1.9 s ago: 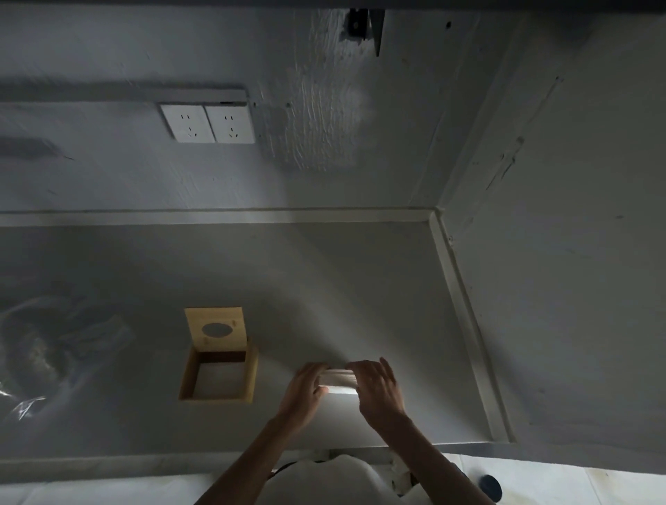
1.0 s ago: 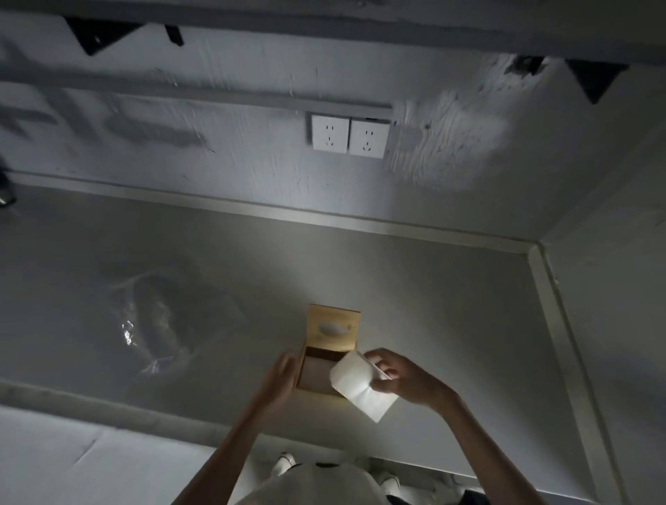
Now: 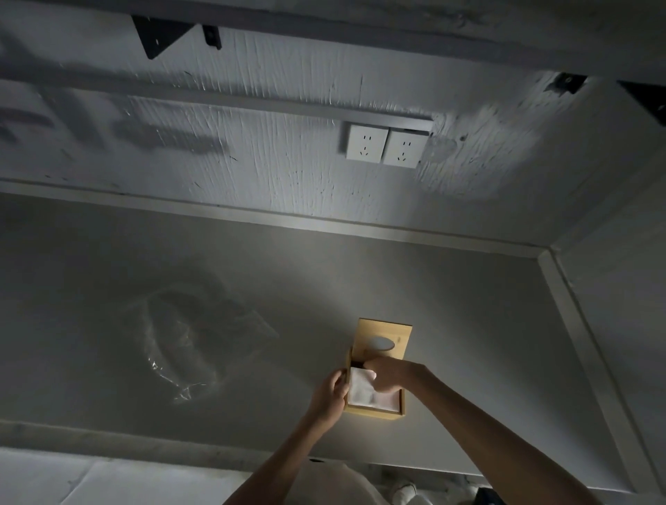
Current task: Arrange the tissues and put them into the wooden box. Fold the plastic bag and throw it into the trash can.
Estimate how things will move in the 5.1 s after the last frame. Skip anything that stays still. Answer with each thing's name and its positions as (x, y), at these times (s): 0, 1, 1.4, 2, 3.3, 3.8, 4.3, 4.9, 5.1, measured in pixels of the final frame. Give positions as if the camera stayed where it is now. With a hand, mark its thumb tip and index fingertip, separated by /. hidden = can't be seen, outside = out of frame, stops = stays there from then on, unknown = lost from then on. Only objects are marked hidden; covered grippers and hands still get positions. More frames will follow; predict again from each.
wooden tissue box with hinged lid: (378, 377) (377, 376) (377, 376) (377, 376) (374, 380) (374, 322) stops
clear plastic bag: (195, 339) (195, 339) (195, 339) (195, 339) (195, 339) (195, 339) (195, 339) (203, 337) (218, 326)
left hand: (345, 382)/(352, 375) (358, 382)/(362, 368) (352, 383)/(353, 365) (347, 381)/(351, 361) (364, 376)/(357, 360) (366, 307)/(361, 304) (266, 294)/(270, 297) (173, 381)/(167, 389) (168, 356)/(166, 354)
right hand: (377, 382)/(366, 372) (396, 396)/(394, 370) (396, 398)/(400, 361) (404, 381)/(406, 359) (406, 379)/(392, 370) (404, 318)/(392, 318) (367, 283)/(364, 273) (253, 351)/(255, 353) (266, 357)/(264, 355)

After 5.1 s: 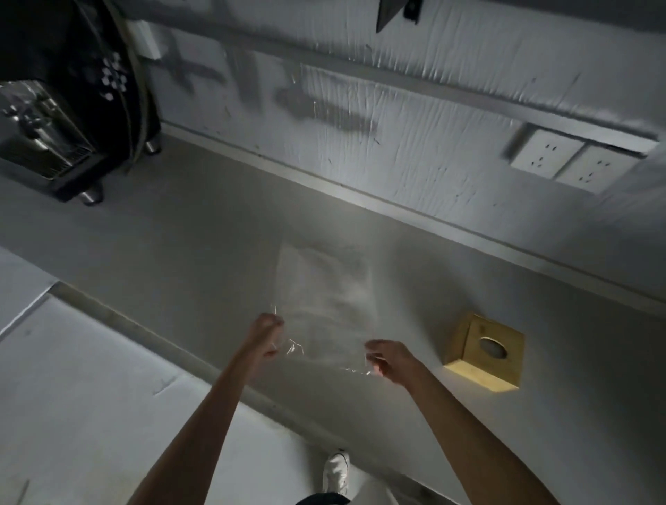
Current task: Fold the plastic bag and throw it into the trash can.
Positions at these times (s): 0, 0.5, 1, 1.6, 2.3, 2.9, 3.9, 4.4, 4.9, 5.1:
clear plastic bag: (325, 307) (331, 336) outside hidden hidden hidden hidden hidden hidden hidden
left hand: (283, 325)/(283, 323) (381, 283)/(403, 271) outside unknown
right hand: (367, 354)/(367, 353) (446, 286)/(444, 244) outside unknown

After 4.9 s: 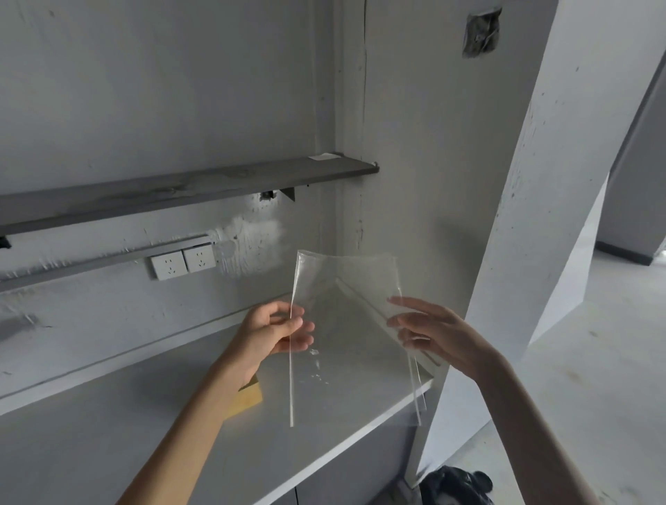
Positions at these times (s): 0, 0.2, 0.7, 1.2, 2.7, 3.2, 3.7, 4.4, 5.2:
clear plastic bag: (352, 338) (359, 318) (380, 327) (368, 306) (463, 401) (609, 414) (523, 441) outside outside
left hand: (300, 322)/(303, 317) (303, 311)/(304, 302) (308, 286)/(320, 284) (294, 264)/(308, 265) (434, 386)/(440, 383) (539, 367)/(554, 376) (509, 431)/(522, 407) (466, 493)/(468, 491) (434, 499)/(444, 479)
right hand: (401, 322)/(390, 302) (409, 315)/(397, 294) (443, 289)/(434, 284) (442, 256)/(421, 257) (498, 418)/(496, 396) (647, 417)/(644, 409) (533, 446)/(539, 422) outside/(469, 486) outside/(453, 501)

